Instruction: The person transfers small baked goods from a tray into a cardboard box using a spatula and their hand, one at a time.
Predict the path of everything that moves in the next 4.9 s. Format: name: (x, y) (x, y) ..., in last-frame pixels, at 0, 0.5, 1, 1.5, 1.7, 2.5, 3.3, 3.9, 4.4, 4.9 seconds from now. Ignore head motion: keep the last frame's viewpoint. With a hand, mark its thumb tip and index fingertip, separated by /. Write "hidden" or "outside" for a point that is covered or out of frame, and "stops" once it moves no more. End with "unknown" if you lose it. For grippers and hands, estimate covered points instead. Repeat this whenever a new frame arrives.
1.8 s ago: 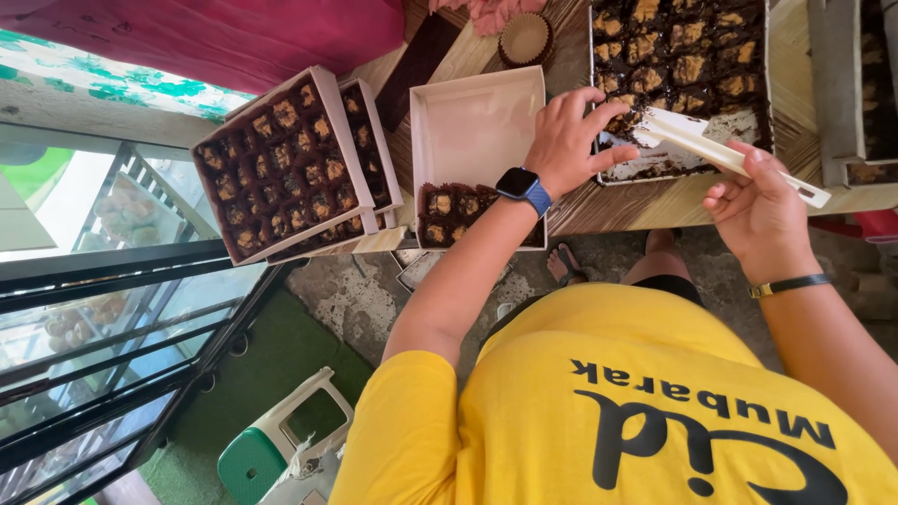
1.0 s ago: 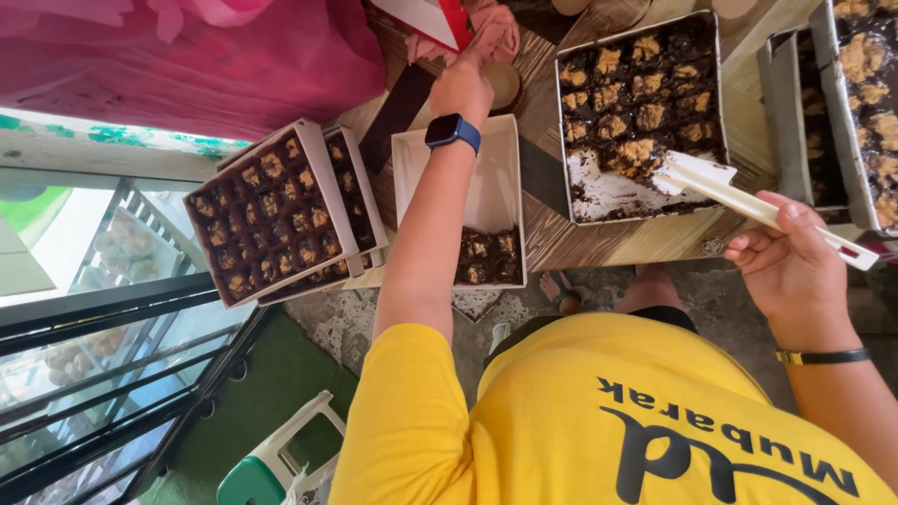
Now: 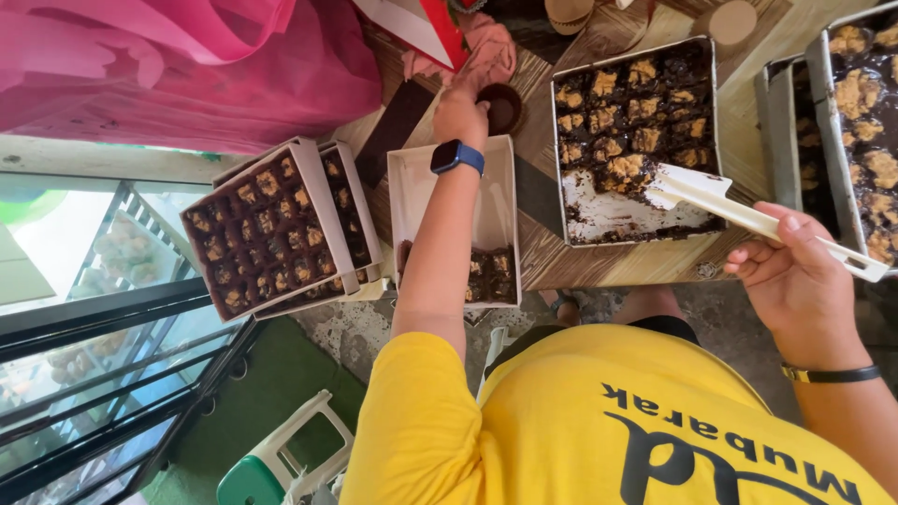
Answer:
white plastic spatula: (744, 215) (727, 206) (689, 224) (673, 221) (668, 230) (710, 194) (741, 185) (710, 225) (722, 188) (717, 248)
nut-topped brownie square: (624, 171) (615, 169) (566, 200) (552, 203) (547, 205) (517, 188) (455, 219) (413, 240) stops
nut-topped brownie square: (690, 157) (690, 157) (690, 157) (690, 157) (690, 157) hidden hidden (646, 182) (642, 178) (636, 203)
brown paper cup: hidden (507, 104) (555, 162) (550, 203) (551, 200) (518, 189) (454, 221) (411, 243) stops
left hand: (483, 103)/(473, 77) (483, 101)/(479, 99) (535, 151)/(543, 123) (563, 210)/(564, 163) (565, 208)/(559, 168) (524, 193)/(513, 163) (428, 208)/(429, 207) (488, 119)/(471, 107) (488, 95)/(473, 81) (504, 122)/(507, 107)
right hand: (780, 219)/(755, 210) (780, 220)/(759, 208) (737, 233)/(709, 220) (720, 226)/(699, 216) (686, 228)/(672, 220) (773, 234)/(757, 203) (791, 299)/(763, 244) (702, 225)/(702, 214) (712, 188)/(706, 187) (723, 244)/(713, 240)

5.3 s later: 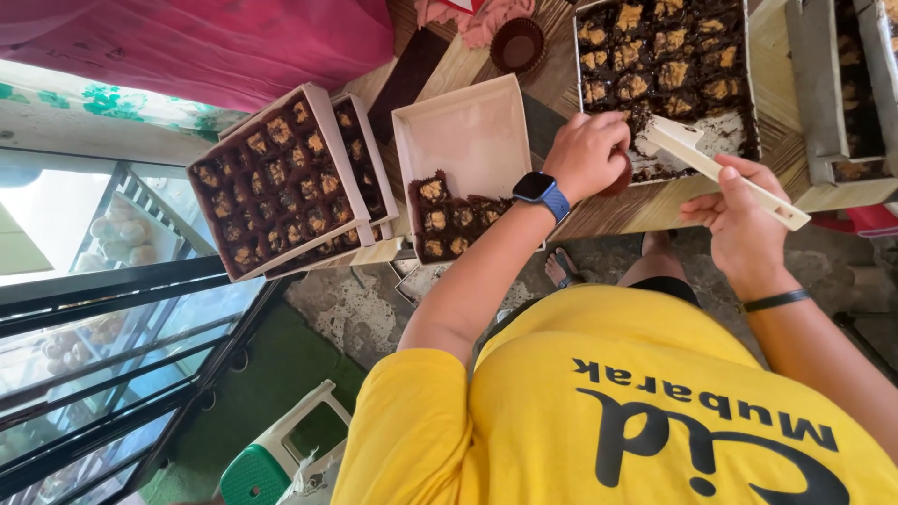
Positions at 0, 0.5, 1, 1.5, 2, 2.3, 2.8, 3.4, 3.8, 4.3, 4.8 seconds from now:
white plastic spatula: (713, 168) (760, 180) (750, 158) (746, 154) (775, 116) (788, 128) (796, 125) (803, 103) (767, 154) (756, 167) (768, 175)
nut-topped brownie square: (640, 123) (656, 125) (620, 133) (616, 126) (582, 113) (491, 150) hidden hidden hidden (468, 187) (468, 187)
nut-topped brownie square: (647, 111) (647, 111) (647, 111) (647, 111) (647, 111) (647, 111) (647, 111) (647, 111) (647, 111) (670, 105) (677, 120)
brown paper cup: (616, 171) (589, 114) (613, 135) (608, 125) (582, 113) (495, 152) hidden hidden hidden (468, 185) (468, 185)
brown paper cup: hidden hidden hidden hidden hidden hidden hidden hidden hidden (619, 119) (646, 160)
left hand: (614, 151)/(619, 151) (569, 108)/(579, 88) (611, 156)/(616, 103) (604, 155)/(598, 111) (582, 146)/(564, 96) (496, 137)/(495, 135) (490, 174)/(469, 162) (511, 52)/(484, 42) (489, 49)/(489, 42) (605, 101)/(617, 98) (646, 140)/(658, 139)
right hand: (725, 169)/(717, 165) (787, 186)/(774, 177) (783, 154)/(761, 150) (754, 142)/(741, 142) (853, 147)/(825, 131) (858, 160)/(842, 133) (845, 152)/(835, 135) (809, 99)/(798, 91) (767, 165)/(765, 148) (765, 168)/(757, 162) (797, 177)/(782, 169)

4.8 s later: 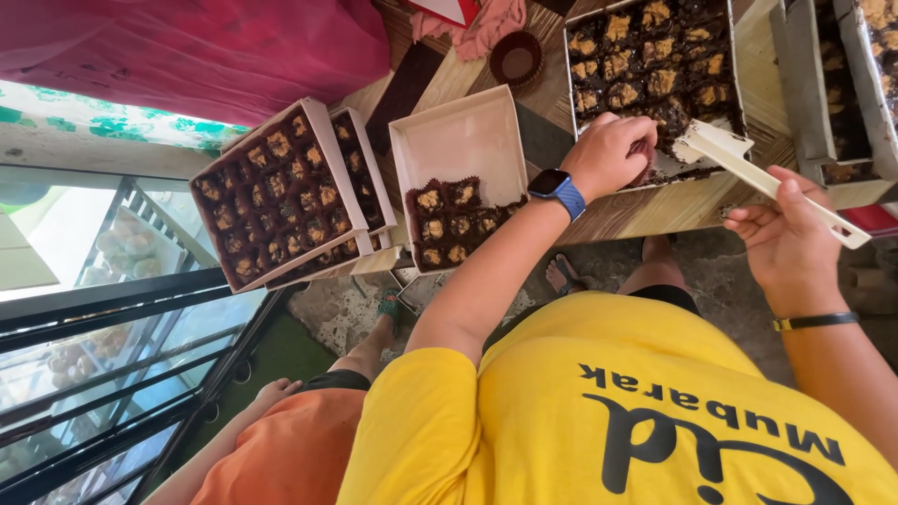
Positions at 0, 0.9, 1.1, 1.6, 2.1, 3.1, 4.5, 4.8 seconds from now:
white plastic spatula: (758, 178) (743, 155) (734, 157) (764, 129) (764, 167) (753, 149) (732, 171) (709, 173)
nut-topped brownie square: (662, 126) (613, 139) (609, 135) (556, 117) (481, 132) (493, 195) stops
nut-topped brownie square: (586, 101) (586, 101) (586, 101) (586, 101) (586, 101) (586, 101) (626, 153) (607, 147)
brown paper cup: (638, 166) (606, 140) (602, 136) (558, 116) (483, 132) (494, 194) stops
left hand: (637, 146)/(649, 145) (609, 162)/(610, 112) (600, 159)/(596, 117) (557, 143)/(543, 104) (485, 151)/(477, 109) (502, 74)/(500, 66) (598, 181)/(604, 181) (590, 184)/(596, 182)
right hand: (786, 179)/(771, 173) (756, 147)/(742, 149) (730, 145)/(721, 146) (818, 146)/(803, 135) (791, 165)/(782, 161) (747, 156)/(746, 145) (736, 171)/(727, 166) (715, 171)/(705, 167)

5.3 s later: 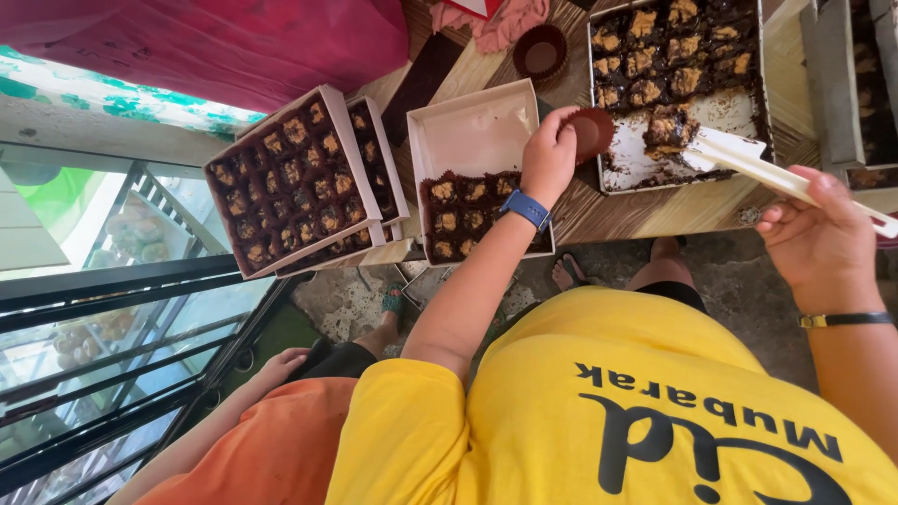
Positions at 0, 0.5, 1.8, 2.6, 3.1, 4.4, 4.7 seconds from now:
white plastic spatula: (772, 174) (757, 157) (776, 164) (755, 157) (757, 155) (748, 161) (752, 186)
nut-topped brownie square: (668, 130) (632, 132) (489, 113) (502, 132) (524, 146) hidden hidden
brown paper cup: (589, 132) (625, 133) (492, 113) (506, 133) (526, 148) hidden hidden
left hand: (570, 126)/(581, 109) (617, 159)/(621, 105) (518, 128)/(484, 103) (514, 162)/(484, 104) (535, 168)/(523, 113) (560, 116)/(576, 105) (630, 103)/(637, 97)
right hand: (807, 181)/(793, 173) (794, 154)/(774, 151) (815, 166)/(801, 161) (817, 167)/(799, 160) (814, 167)/(799, 155) (786, 184)/(762, 197) (599, 235)/(626, 179)

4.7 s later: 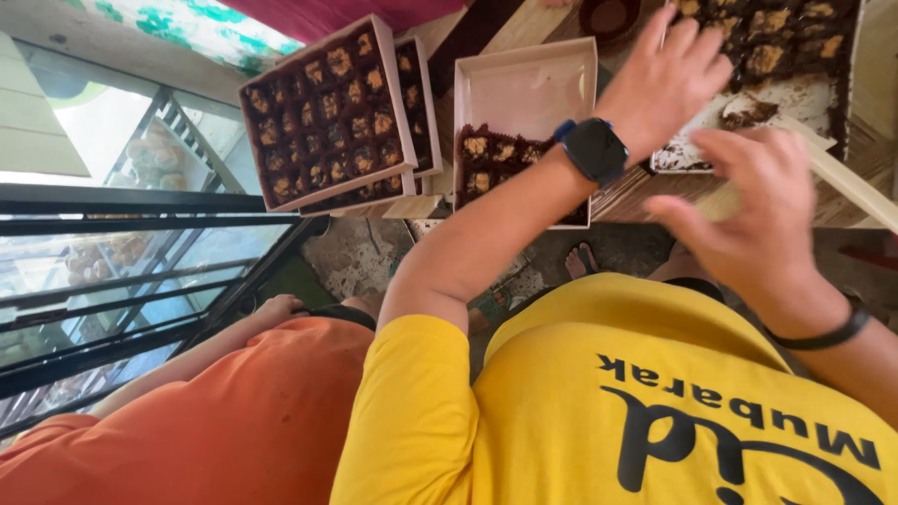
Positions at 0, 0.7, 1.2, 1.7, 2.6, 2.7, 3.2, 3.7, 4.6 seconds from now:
white plastic spatula: (835, 171) (835, 171) (834, 160) (820, 151) (805, 145) (792, 166) (739, 152) (730, 147) (696, 136)
left hand: (705, 72)/(715, 66) (747, 51)/(761, 48) (747, 44)/(759, 42) (661, 142)/(645, 85) (660, 155)/(653, 88) (661, 157)/(652, 90) (658, 156)/(650, 101) (656, 159)/(647, 104) (682, 124)/(690, 53)
right hand: (657, 202)/(697, 146) (726, 227)/(726, 200) outside/(894, 173) (843, 167)/(841, 153) (832, 160)/(819, 149) (827, 172)/(804, 164) (754, 170)/(754, 148) (736, 190)/(740, 156) (698, 168)/(696, 148)

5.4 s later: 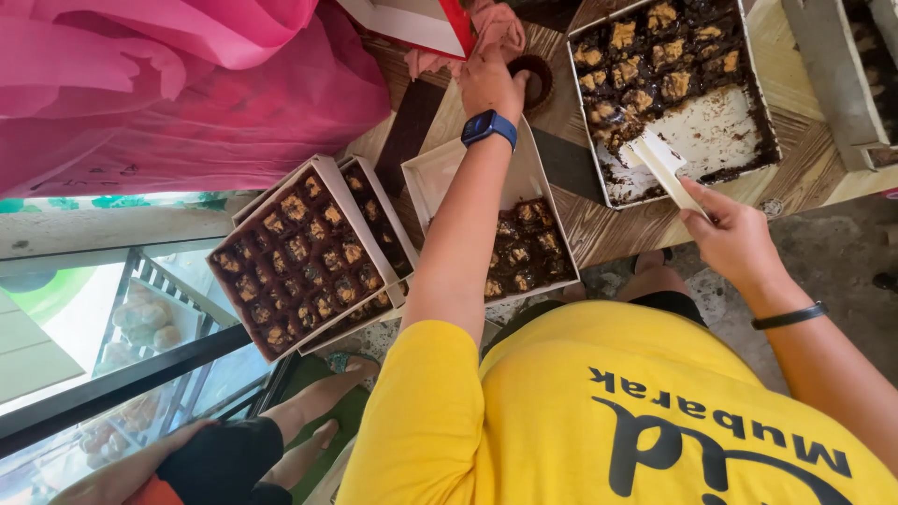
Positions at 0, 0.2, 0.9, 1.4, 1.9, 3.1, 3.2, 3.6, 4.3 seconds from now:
white plastic spatula: (666, 175) (662, 173) (650, 160) (668, 170) (676, 156) (720, 193) (725, 187) (738, 138) (740, 142)
nut-topped brownie square: (603, 114) (603, 114) (603, 114) (618, 113) (613, 114) (554, 126) (527, 141) (480, 151) hidden
brown paper cup: hidden hidden hidden (580, 93) (605, 117) (558, 127) (529, 142) (480, 155) hidden
left hand: (521, 70)/(499, 50) (506, 72)/(507, 67) (495, 78)/(502, 66) (561, 95)/(564, 60) (599, 145)/(601, 87) (555, 150)/(549, 109) (523, 147)/(527, 126) (498, 146)/(467, 147) (508, 153)/(495, 141)
right hand: (687, 214)/(681, 181) (681, 204)/(674, 174) (668, 199)/(666, 167) (697, 216)/(691, 178) (724, 201)/(709, 158) (747, 228)/(735, 200) (759, 206)/(741, 191) (787, 153)/(785, 133) (744, 156)/(742, 149)

